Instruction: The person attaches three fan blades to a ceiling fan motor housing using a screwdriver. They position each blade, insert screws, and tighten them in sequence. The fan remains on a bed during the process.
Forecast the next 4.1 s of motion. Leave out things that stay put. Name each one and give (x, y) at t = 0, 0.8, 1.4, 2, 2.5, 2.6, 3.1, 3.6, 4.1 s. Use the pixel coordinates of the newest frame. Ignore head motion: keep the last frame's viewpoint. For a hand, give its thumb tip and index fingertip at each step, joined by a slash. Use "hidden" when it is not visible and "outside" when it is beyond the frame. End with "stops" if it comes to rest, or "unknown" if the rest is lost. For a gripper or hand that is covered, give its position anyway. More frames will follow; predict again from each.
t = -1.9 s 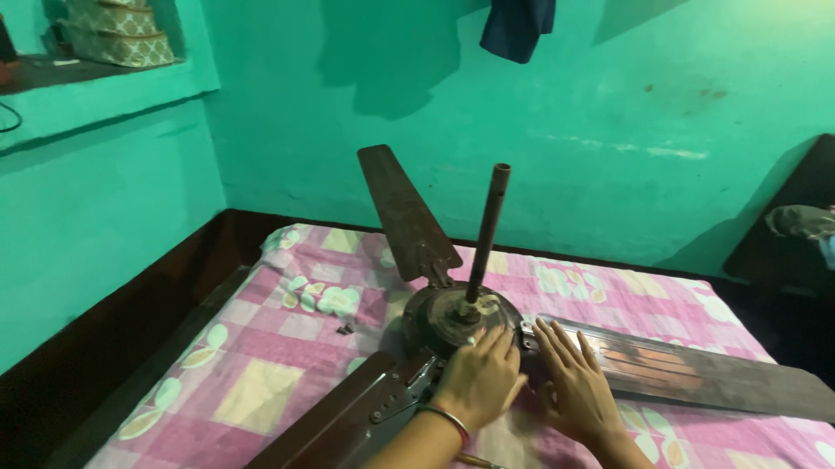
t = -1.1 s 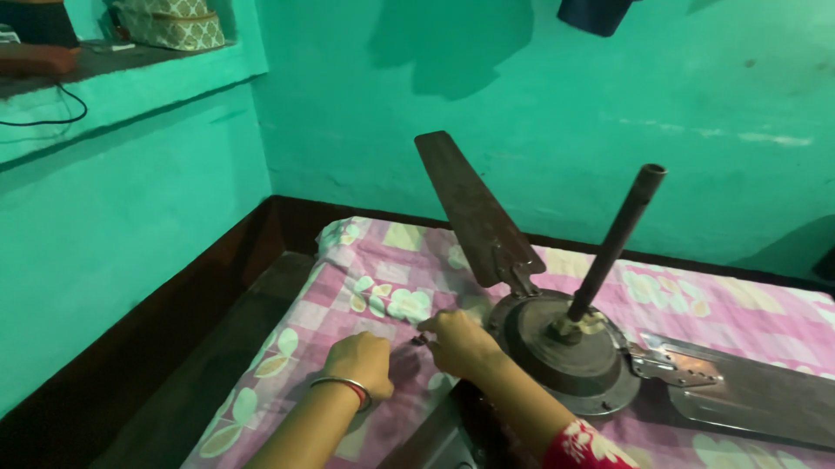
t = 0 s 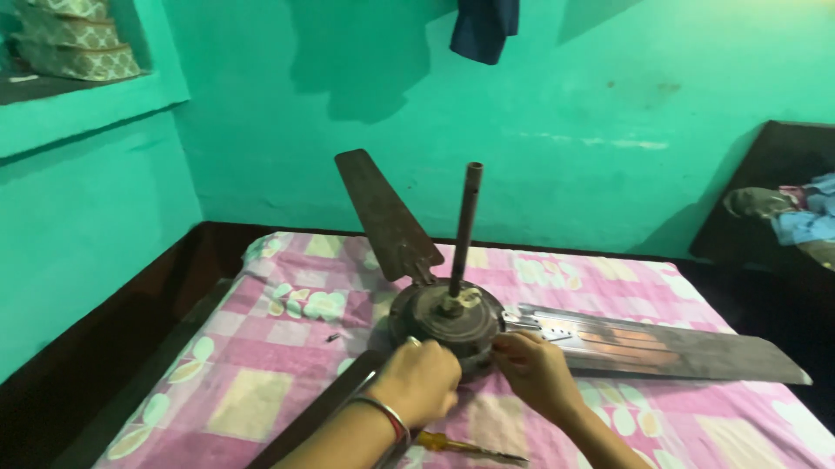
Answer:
yellow-handled screwdriver: (463, 447) (530, 402) (441, 320) (457, 294) (469, 288) (469, 281) (492, 226) (506, 220) (511, 224)
left hand: (446, 402)/(438, 393) (514, 418)/(503, 402) (446, 330)/(439, 318) (448, 319)/(442, 305) (465, 307)/(463, 290) (468, 295)/(461, 288) (504, 236)/(487, 195) (520, 227)/(505, 188) (523, 230)/(510, 192)
right hand: (497, 356)/(494, 341) (531, 304)/(533, 295) (515, 311)/(512, 300) (514, 308)/(509, 301) (510, 310)/(505, 301) (508, 310)/(506, 303) (505, 307)/(504, 303) (505, 312)/(501, 309) (503, 312)/(507, 314)

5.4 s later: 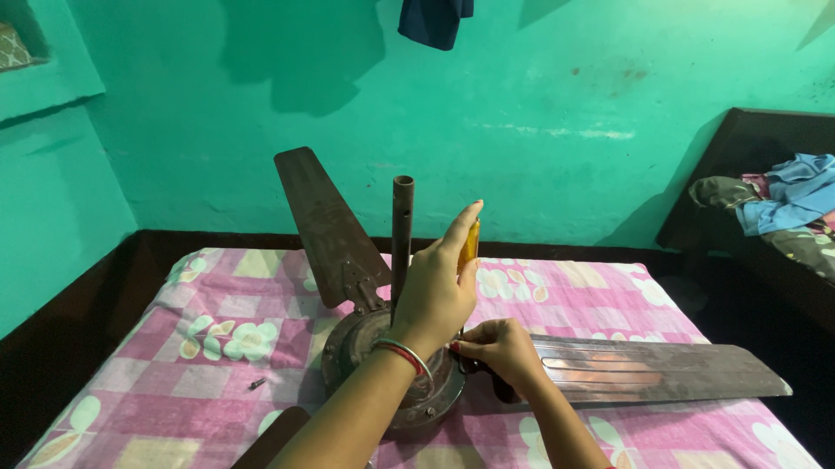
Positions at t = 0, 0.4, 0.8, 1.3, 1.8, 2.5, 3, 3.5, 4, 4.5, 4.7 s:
yellow-handled screwdriver: (470, 250) (494, 246) hidden hidden hidden hidden hidden hidden hidden (497, 234) (504, 232)
left hand: (477, 259)/(478, 198) (504, 261)/(499, 212) (509, 250)/(512, 202) (491, 256)/(497, 195) (508, 245)/(509, 202) (503, 247)/(512, 203) (529, 259)/(537, 212) (506, 260)/(518, 206) (503, 246)/(501, 203) (500, 245)/(502, 192) (505, 248)/(499, 207)
right hand: (457, 346)/(459, 344) (461, 348)/(464, 347) (458, 349)/(470, 351) (461, 355)/(464, 349) (461, 349)/(466, 347) (461, 347)/(466, 344) (480, 339)/(475, 331) (469, 350)/(474, 338) (462, 348)/(462, 344) (459, 344)/(461, 344) (465, 349)/(461, 341)

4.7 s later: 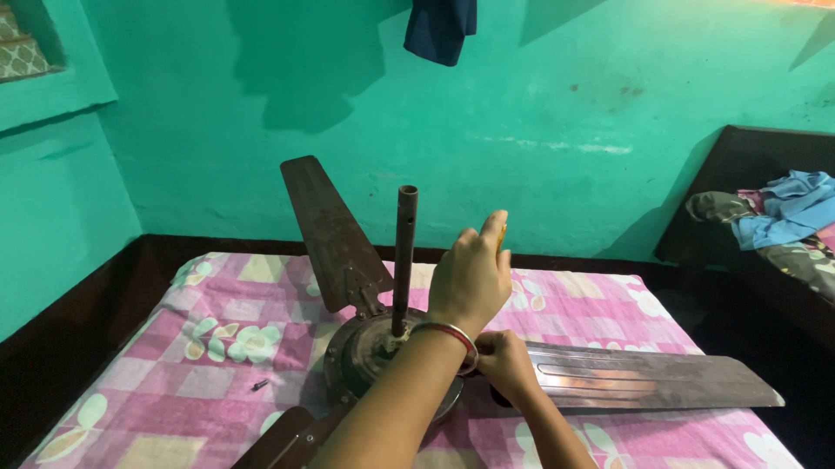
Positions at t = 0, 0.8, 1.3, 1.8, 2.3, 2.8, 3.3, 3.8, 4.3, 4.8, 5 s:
left hand: (503, 255)/(498, 216) (484, 246)/(477, 194) (501, 254)/(496, 210) (500, 250)/(501, 215) (510, 249)/(514, 205) (515, 251)/(506, 219) (513, 248)/(516, 214) (511, 249)/(517, 220) (514, 242)/(520, 217) (510, 244)/(516, 209) (515, 251)/(516, 219)

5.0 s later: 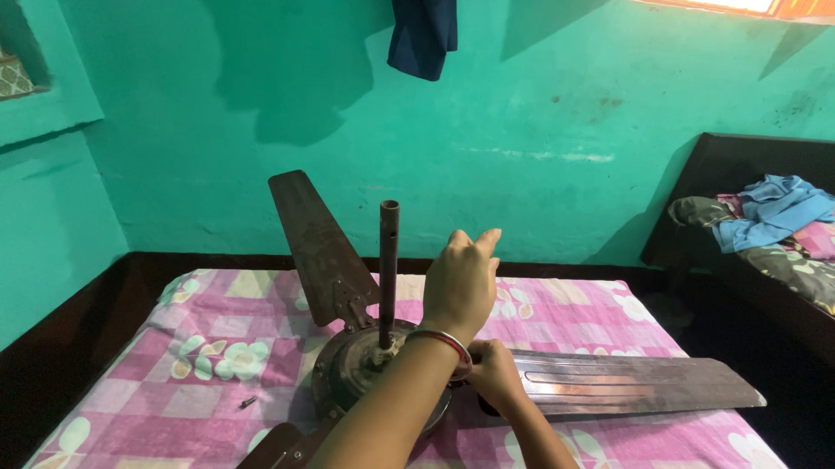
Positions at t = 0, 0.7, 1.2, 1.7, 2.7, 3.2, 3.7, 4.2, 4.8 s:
brown metal fan blade: (617, 383) (617, 383) (617, 383) (620, 377) (649, 368) stops
left hand: (496, 260)/(496, 229) (491, 265)/(499, 230) (478, 262)/(485, 221) (482, 266)/(482, 225) (486, 259)/(488, 218) (489, 264)/(478, 235) (484, 260)/(487, 220) (486, 264)/(484, 235) (479, 272)/(480, 230)
right hand: (445, 362)/(452, 362) (442, 366)/(447, 362) (571, 387)/(632, 393) (569, 385)/(569, 384) (574, 373)/(581, 368) stops

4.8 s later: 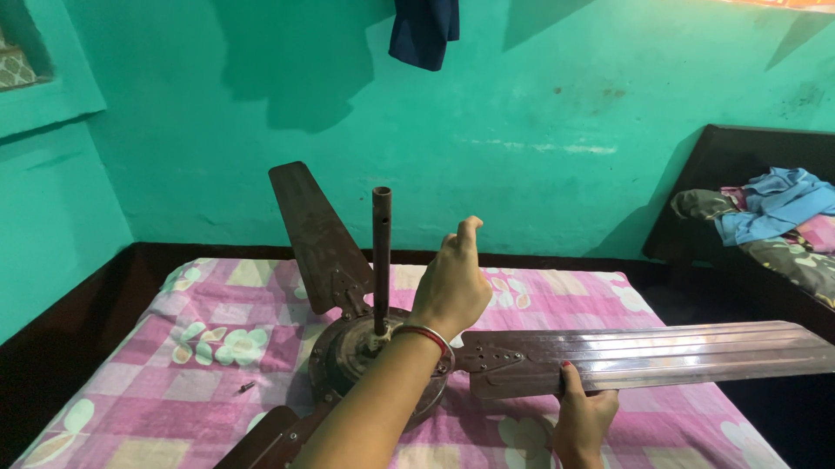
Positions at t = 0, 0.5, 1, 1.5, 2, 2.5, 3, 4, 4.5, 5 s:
yellow-handled screwdriver: (475, 246) (477, 247) hidden hidden hidden hidden outside hidden hidden outside
brown metal fan blade: (639, 358) (642, 356) (643, 358) (635, 355) (635, 359) (640, 359) (633, 359) (620, 363) (623, 368) (535, 363)
left hand: (475, 261)/(476, 219) (484, 258)/(481, 227) (484, 257)/(485, 217) (467, 260)/(465, 216) (462, 259)/(471, 216) (469, 288)/(467, 256) outside/(429, 459) (444, 406)/(438, 363) (445, 409)/(439, 367) (445, 402)/(439, 358)
right hand: (569, 364)/(575, 362) (569, 363)/(576, 362) (569, 363)/(578, 361) (560, 362)/(558, 365) (545, 368)/(544, 367) (550, 363)/(541, 362) (560, 368)/(544, 360) (526, 374)/(520, 376) (527, 376)/(522, 373) (525, 366)/(615, 368)

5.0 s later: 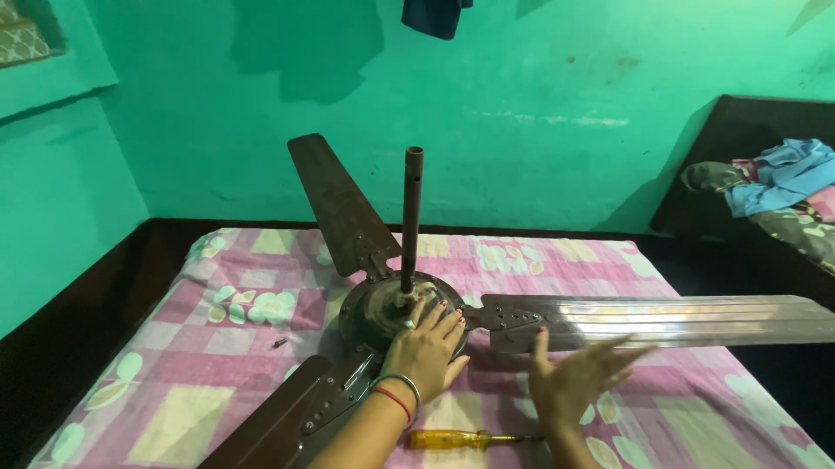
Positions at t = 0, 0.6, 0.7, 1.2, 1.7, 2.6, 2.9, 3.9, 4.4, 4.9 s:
yellow-handled screwdriver: (472, 439) (472, 439) (472, 439) (472, 439) (472, 439) (472, 439) (484, 435) (410, 295) (402, 285) (396, 279)
left hand: (466, 359)/(460, 320) (270, 317)/(278, 294) (245, 334)/(245, 310) (237, 369)/(230, 337) (243, 373)/(236, 336) (452, 414)/(434, 403) (451, 439)/(444, 417) (412, 284)/(400, 250) (405, 272)/(392, 237) (403, 269)/(382, 227)
right hand: (542, 328)/(628, 330) (343, 348)/(316, 315) (313, 358)/(282, 336) (276, 349)/(261, 353) (279, 344)/(264, 343) (503, 349)/(496, 336) (511, 345)/(508, 332) (467, 324)/(459, 327) stops

